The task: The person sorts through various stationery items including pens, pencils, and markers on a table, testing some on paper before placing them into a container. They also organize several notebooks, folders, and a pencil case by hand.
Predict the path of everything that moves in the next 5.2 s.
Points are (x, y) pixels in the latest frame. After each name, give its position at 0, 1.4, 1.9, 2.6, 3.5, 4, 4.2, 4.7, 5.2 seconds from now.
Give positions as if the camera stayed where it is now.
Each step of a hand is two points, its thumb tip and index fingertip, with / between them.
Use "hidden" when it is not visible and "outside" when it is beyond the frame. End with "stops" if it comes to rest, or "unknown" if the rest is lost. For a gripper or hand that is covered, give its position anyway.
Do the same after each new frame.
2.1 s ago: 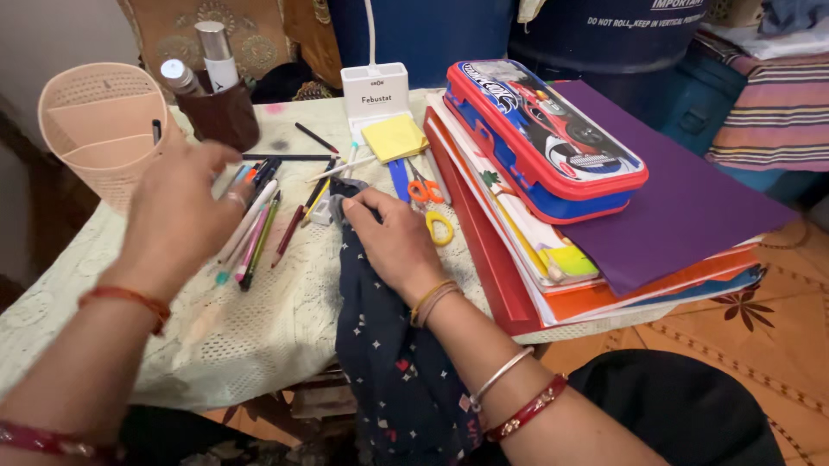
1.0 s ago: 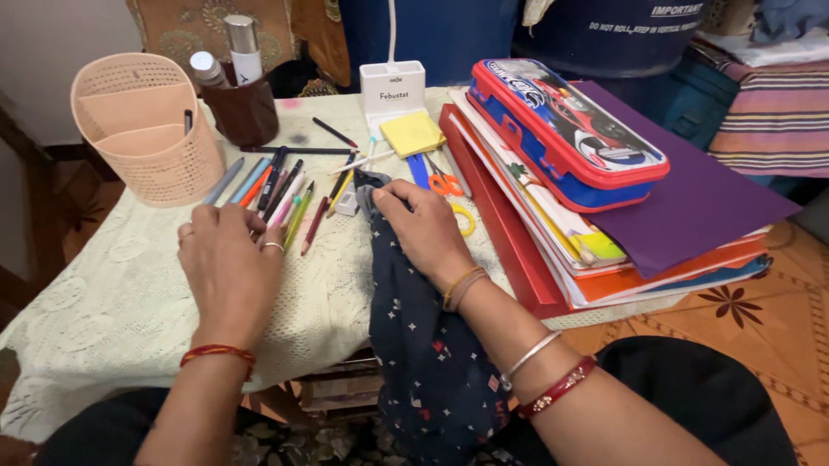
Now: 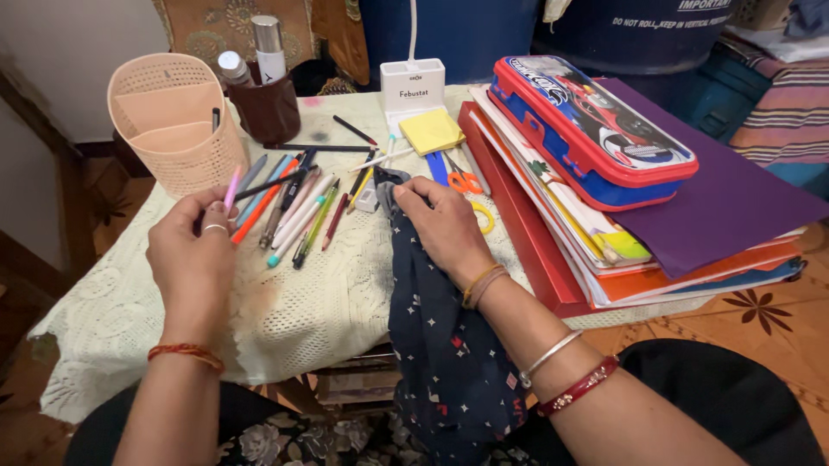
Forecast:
black pencil: (269, 184) (161, 95) (156, 113) hidden (113, 128) stops
pink pencil: (232, 189) (135, 38) (101, 63) (207, 134) stops
light blue pen: (264, 185) (264, 185) (264, 185) hidden (270, 184) (158, 69) (148, 65) (216, 103) (211, 119)
left hand: (215, 208)/(225, 195) (120, 50)/(133, 47) (114, 84)/(115, 83) (171, 133)/(160, 118) (243, 216)/(237, 208) (185, 137)/(172, 130) (186, 133)/(163, 130) (196, 143)/(182, 138) (227, 163)/(219, 161)

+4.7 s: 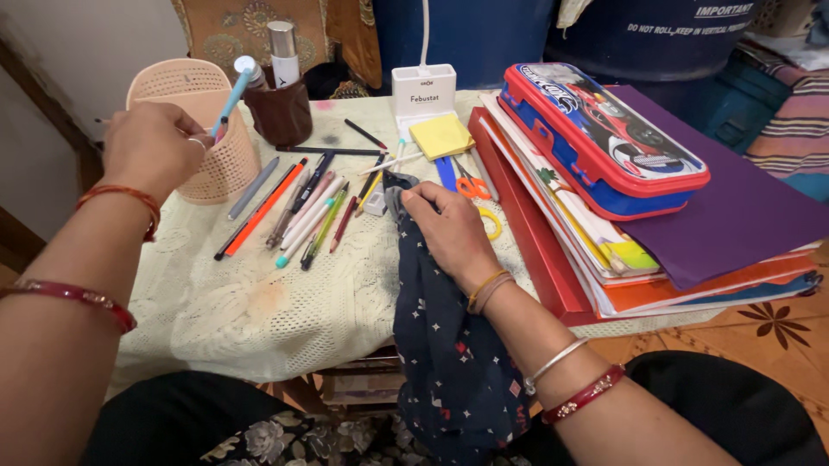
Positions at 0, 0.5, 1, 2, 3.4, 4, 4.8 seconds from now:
orange pen: (264, 208) (264, 208) (280, 189) (172, 90) (218, 104) (224, 70) (228, 66)
left hand: (210, 143)/(197, 138) (240, 163)/(232, 160) (262, 215)/(259, 204) (136, 105)/(126, 90) (207, 59)/(189, 39) (246, 97)/(203, 17) (244, 96)/(227, 67)

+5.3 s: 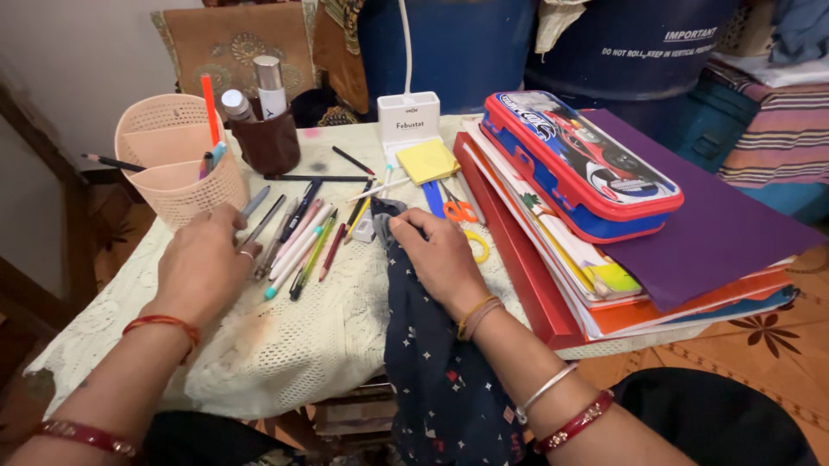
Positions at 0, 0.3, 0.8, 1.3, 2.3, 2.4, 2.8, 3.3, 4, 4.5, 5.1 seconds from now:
clear black ballpoint pen: (262, 224) (257, 215) (163, 94) (230, 132) stops
navy blue marker pen: (299, 211) (299, 211) (299, 211) (299, 211) (319, 198) (324, 196) (316, 144) (168, 130) (200, 160) stops
white and pink pens: (299, 239) (299, 239) (299, 239) (299, 239) (299, 239) (299, 239) (299, 239) (299, 239) (299, 239) (326, 222) (232, 161)
left hand: (252, 247)/(237, 224) (230, 245)/(234, 225) (164, 115)/(163, 107) (194, 132)/(190, 114) (319, 216)/(294, 219) (323, 213)/(300, 219) (313, 184)/(303, 179) (193, 171)/(172, 162) (319, 238)/(302, 227) (318, 242)/(307, 231) (241, 169)/(238, 172)

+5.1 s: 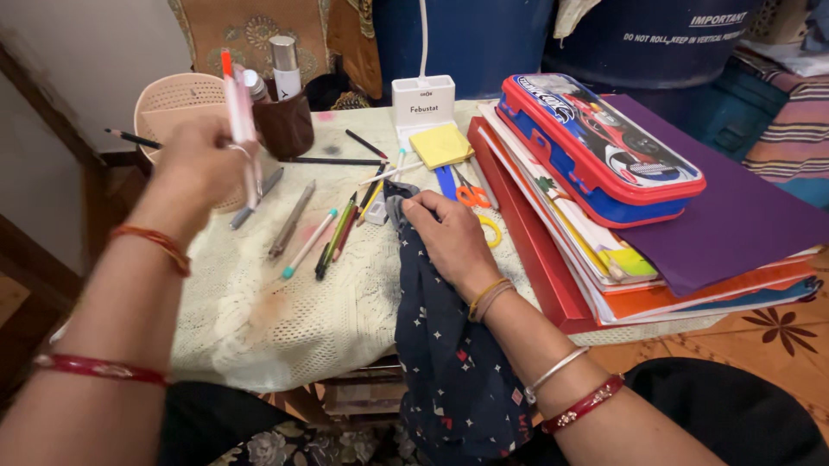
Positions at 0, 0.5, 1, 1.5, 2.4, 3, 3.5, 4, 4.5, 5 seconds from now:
white and pink pens: (244, 137) (145, 92) (181, 126) (200, 144) stops
translucent grey-brown pens: (293, 219) (293, 219) (293, 219) (293, 219) (299, 199) (110, 23) (157, 82) hidden hidden hidden
left hand: (252, 149)/(250, 153) (164, 107)/(146, 98) (192, 150)/(181, 142) (204, 161)/(183, 143) (284, 214)/(282, 211) (140, 52)/(127, 38) (168, 107)/(158, 88) (226, 76)/(226, 58) (342, 178)/(344, 177) (346, 173)/(350, 170)

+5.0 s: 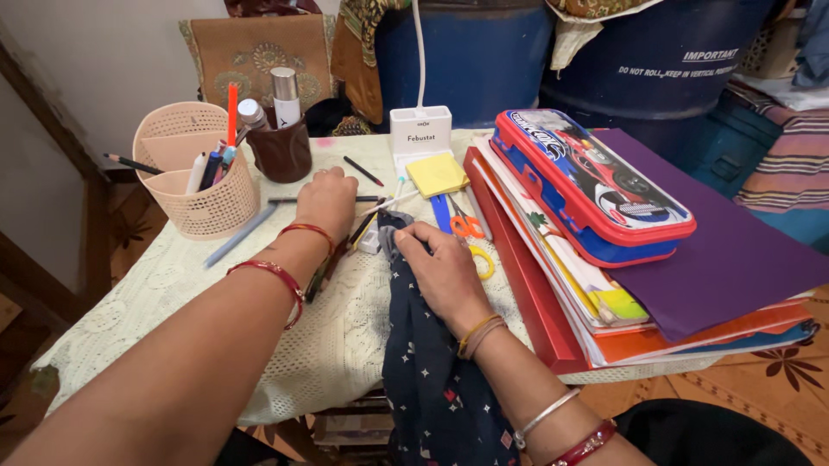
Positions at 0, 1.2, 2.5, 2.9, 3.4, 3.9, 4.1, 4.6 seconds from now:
long dark pencil: (326, 199) (135, 120) hidden hidden hidden hidden hidden hidden
grey-blue pen: (241, 234) (241, 234) (248, 263) (274, 230) (366, 236) (368, 243) (362, 243) (354, 240)
navy patterned cloth: (440, 359) (439, 361) (442, 375) (441, 371) (446, 386) (440, 384) (441, 383) (430, 371)
left hand: (341, 199)/(346, 196) (147, 137)/(139, 126) (226, 264)/(226, 245) (238, 244)/(241, 232) (315, 241)/(311, 234) (362, 248)/(323, 241) (352, 250)/(328, 242) (336, 246)/(326, 233)
right hand: (400, 235)/(403, 245) (401, 235)/(402, 242) (403, 234)/(405, 240) (401, 233)/(402, 236) (406, 233)/(407, 232) (402, 235)/(404, 237) (402, 233)/(403, 232) (396, 223)/(401, 213)

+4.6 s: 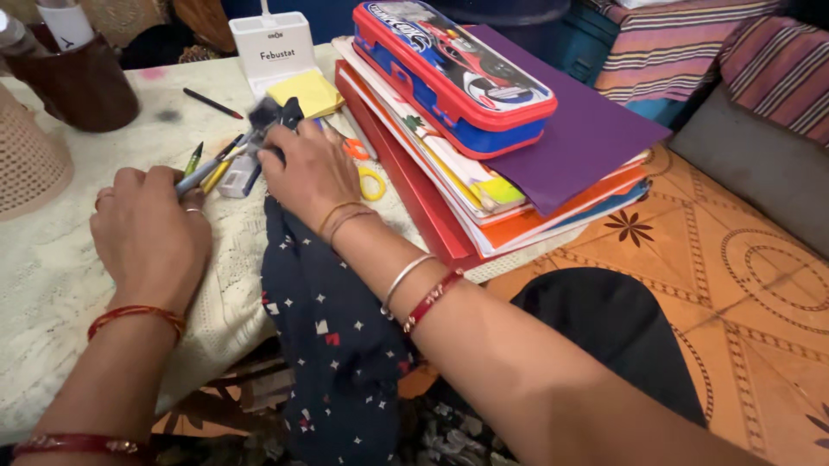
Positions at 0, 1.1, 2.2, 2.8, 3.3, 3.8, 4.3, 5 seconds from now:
grey-blue pen: (198, 176) (107, 141) outside outside outside outside outside outside
lime green pen: (193, 159) hidden outside outside outside outside stops
navy patterned cloth: (330, 308) (299, 325) stops
left hand: (194, 197)/(176, 183) (121, 167)/(124, 153) outside outside outside outside outside outside
right hand: (263, 157)/(267, 145) (187, 189)/(163, 187) outside outside outside outside outside (213, 120)/(202, 116)

